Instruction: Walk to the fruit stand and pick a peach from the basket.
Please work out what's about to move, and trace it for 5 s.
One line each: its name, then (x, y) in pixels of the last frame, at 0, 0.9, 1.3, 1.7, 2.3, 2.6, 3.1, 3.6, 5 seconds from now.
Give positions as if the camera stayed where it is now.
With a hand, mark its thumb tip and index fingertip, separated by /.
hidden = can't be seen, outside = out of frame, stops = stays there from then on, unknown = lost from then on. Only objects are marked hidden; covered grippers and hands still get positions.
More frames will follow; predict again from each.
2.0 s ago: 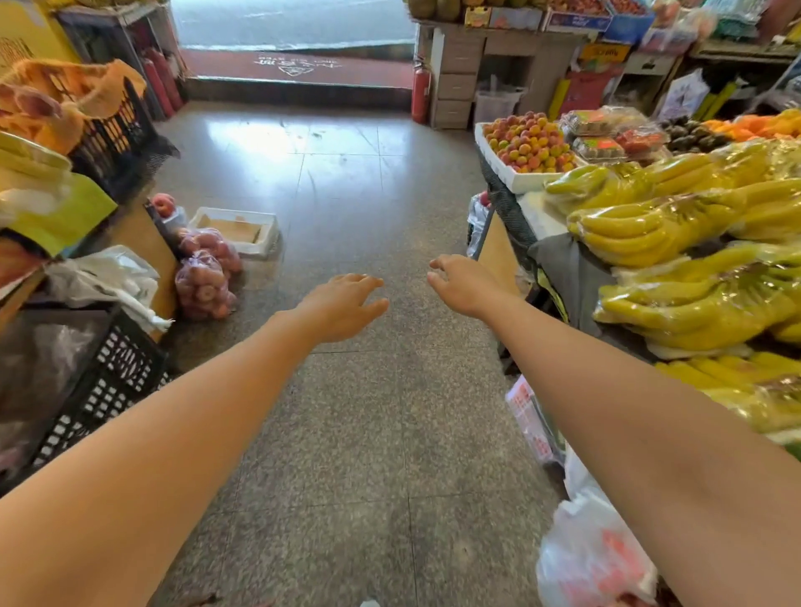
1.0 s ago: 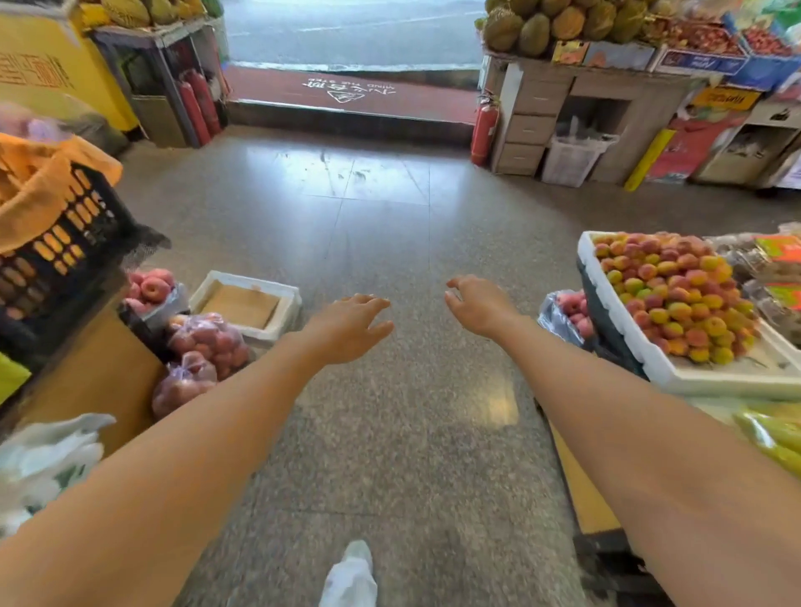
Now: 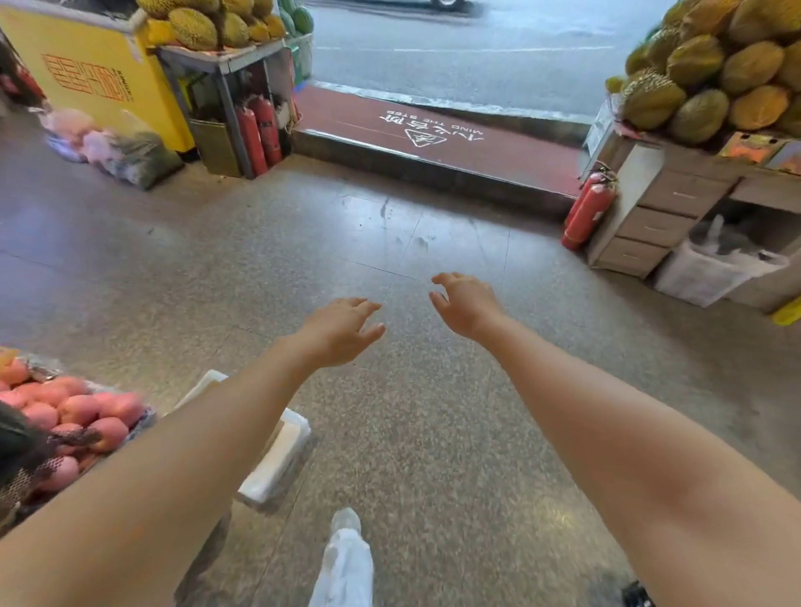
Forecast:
left hand: (383, 324)/(378, 298) (235, 141)/(223, 137) (72, 149)/(55, 162) outside outside outside outside outside outside
right hand: (433, 290)/(435, 278) (251, 123)/(248, 125) (76, 134)/(69, 142) outside outside outside outside outside outside

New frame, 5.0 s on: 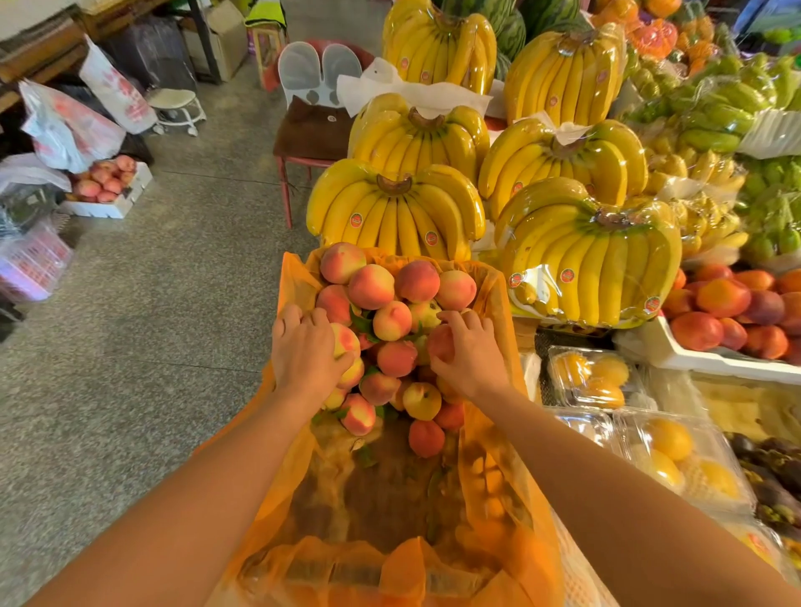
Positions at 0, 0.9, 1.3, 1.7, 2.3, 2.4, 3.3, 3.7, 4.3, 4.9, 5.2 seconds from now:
yellow-red peach: (343, 343) (343, 343) (337, 343) (337, 344) (335, 337) (335, 333) (338, 365) (339, 375) (360, 394) (361, 469) (351, 487)
large red peach: (370, 287) (370, 287) (370, 287) (378, 283) (385, 290) (387, 293) (402, 370) (422, 373) (427, 391) (411, 448) (405, 454)
left hand: (359, 346)/(322, 323) (361, 344)/(324, 318) (355, 348)/(323, 311) (352, 354)/(324, 313) (356, 345)/(330, 307) (354, 337)/(329, 303) (348, 384)/(341, 328) (343, 364)/(341, 357) (388, 419)/(370, 371) (366, 507)/(364, 448) (355, 480)/(363, 455)
right hand: (432, 355)/(441, 315) (376, 310)/(396, 277) (362, 305)/(384, 260) (371, 297)/(390, 266) (377, 307)/(393, 275) (380, 308)/(396, 278) (399, 390)/(390, 343) (404, 397)/(421, 337) (410, 417)/(417, 358) (405, 469)/(400, 423) (405, 476)/(391, 426)

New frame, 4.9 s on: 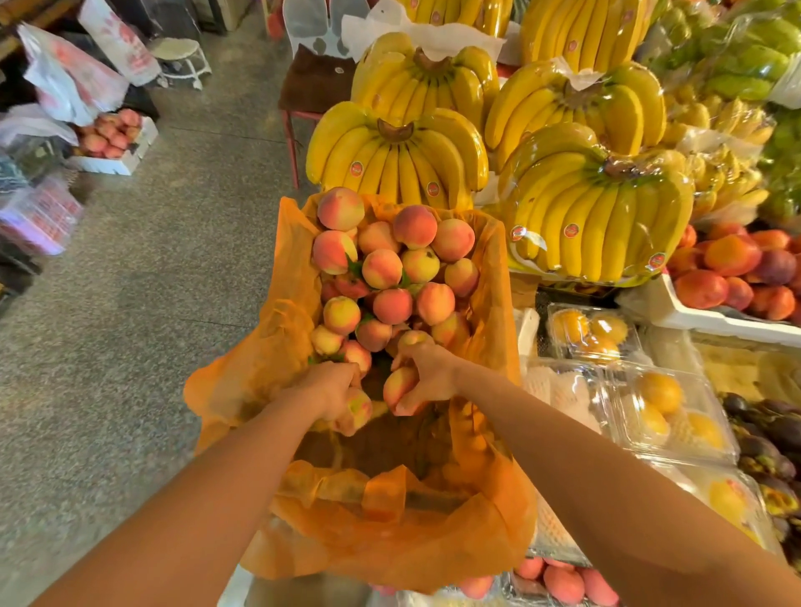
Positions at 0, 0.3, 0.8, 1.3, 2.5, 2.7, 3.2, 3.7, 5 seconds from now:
yellow-red peach: (354, 408) (346, 426) (336, 438) stops
large red peach: (402, 388) (396, 395) (389, 398) (329, 422) (385, 432) (389, 437) stops
large pale pink-yellow peach: (340, 209) (340, 209) (340, 209) (340, 209) (340, 209) (340, 209) (340, 209) (345, 208) (329, 241)
dark red peach: (414, 225) (414, 225) (414, 225) (414, 225) (414, 225) (414, 225) (414, 225) (413, 228) (397, 233)
left hand: (357, 440)/(358, 389) (349, 418)/(358, 397) (333, 345)/(344, 338) (283, 375)/(281, 325) (276, 375)/(277, 325) (276, 374)/(276, 323) (313, 288)/(311, 274) (354, 224)/(336, 185) (312, 220)/(348, 226)
right hand: (395, 407)/(393, 367) (395, 414)/(385, 370) (384, 412)/(380, 377) (334, 447)/(319, 405) (386, 437)/(359, 414) (383, 444)/(366, 423) (402, 271)/(402, 261) (406, 242)/(420, 201) (415, 223)/(382, 235)

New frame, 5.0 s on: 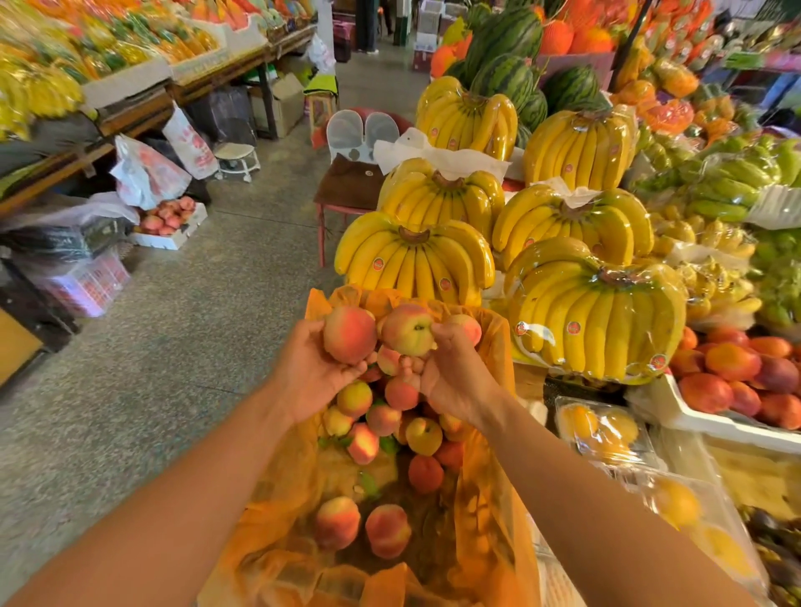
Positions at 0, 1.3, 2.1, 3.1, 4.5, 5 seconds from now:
large pale pink-yellow peach: (349, 333) (319, 412) (307, 434) (328, 433) (323, 482) (329, 468)
dark red peach: (409, 329) (374, 446) (368, 501) (383, 495) stops
left hand: (337, 317)/(367, 322) (338, 439)/(320, 375) (321, 462)/(313, 403) (340, 466)/(334, 398) (299, 440)/(303, 389) (310, 388)/(316, 368)
right hand: (425, 323)/(396, 331) (371, 469)/(374, 422) (353, 507)/(379, 483) (333, 440)/(334, 415) (315, 486)/(318, 455) (375, 378)/(377, 375)

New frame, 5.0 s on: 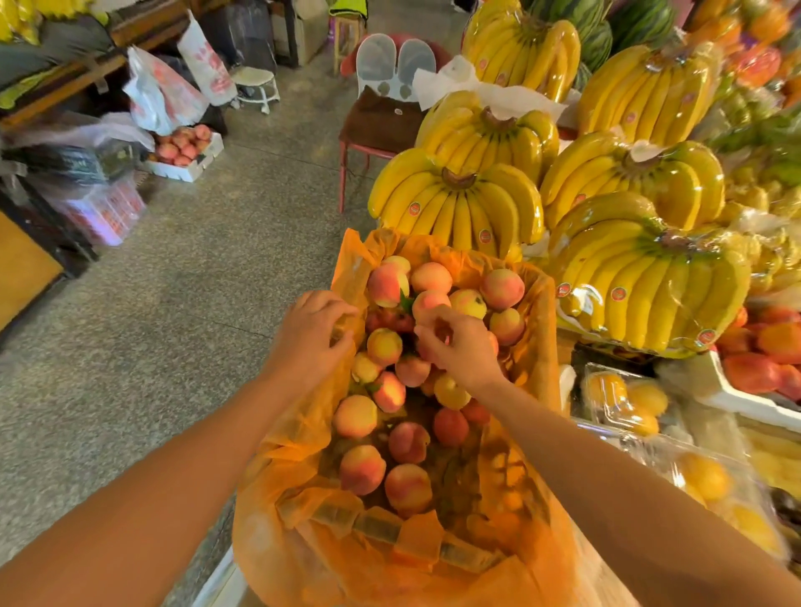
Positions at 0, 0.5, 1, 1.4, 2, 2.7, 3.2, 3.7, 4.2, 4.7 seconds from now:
red and yellow streaked peach: (387, 284) (394, 283) (396, 280) (373, 285) (372, 333) (371, 370) (325, 368) (322, 364) (342, 364) (395, 452)
peach with green leaf: (431, 307) (431, 306) (439, 309) (444, 302) (446, 339) (438, 400) (367, 438) (337, 448) (339, 440) (339, 440)
left hand: (349, 330)/(356, 310) (393, 300)/(405, 258) (402, 301)/(396, 258) (395, 293)/(371, 265) (363, 315)/(380, 317) (395, 396)/(378, 341) (337, 380)/(325, 345) (331, 376)/(329, 347) (353, 385)/(349, 343) (352, 404)/(354, 358)
right hand: (417, 326)/(419, 323) (425, 319)/(440, 281) (429, 324)/(447, 292) (442, 304)/(449, 294) (432, 358)/(443, 320) (430, 408)/(442, 375) (360, 460)/(370, 420) (323, 457)/(339, 424) (383, 327)/(363, 343) (392, 467)/(384, 426)

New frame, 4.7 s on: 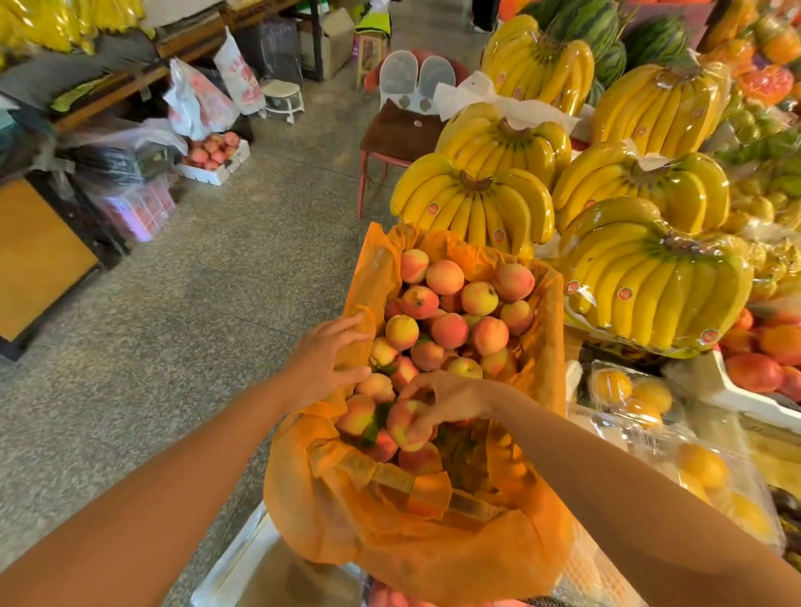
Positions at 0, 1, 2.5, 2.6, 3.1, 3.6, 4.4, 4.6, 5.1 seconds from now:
red and yellow streaked peach: (409, 423) (396, 454) stops
orange-pink peach: (444, 277) (444, 277) (450, 265) (452, 258) (442, 270) (408, 331) (390, 338) (390, 346) (383, 356)
pink-red peach: (513, 280) (513, 280) (518, 274) (519, 268) (500, 282) (471, 342) (466, 351) (462, 363) (450, 371)
left hand: (374, 371)/(374, 335) (384, 323)/(389, 312) (463, 279)/(445, 246) (470, 268)/(447, 240) (454, 268)/(443, 256) (420, 363)/(417, 305) (417, 362)/(406, 309) (406, 382)/(411, 322) (387, 393)/(394, 335)
right hand: (407, 433)/(399, 400) (425, 370)/(425, 360) (508, 287)/(525, 254) (511, 279)/(526, 252) (505, 278)/(494, 273) (461, 368)/(472, 315) (472, 343)/(455, 333) (459, 373)/(462, 331) (446, 394)/(452, 342)

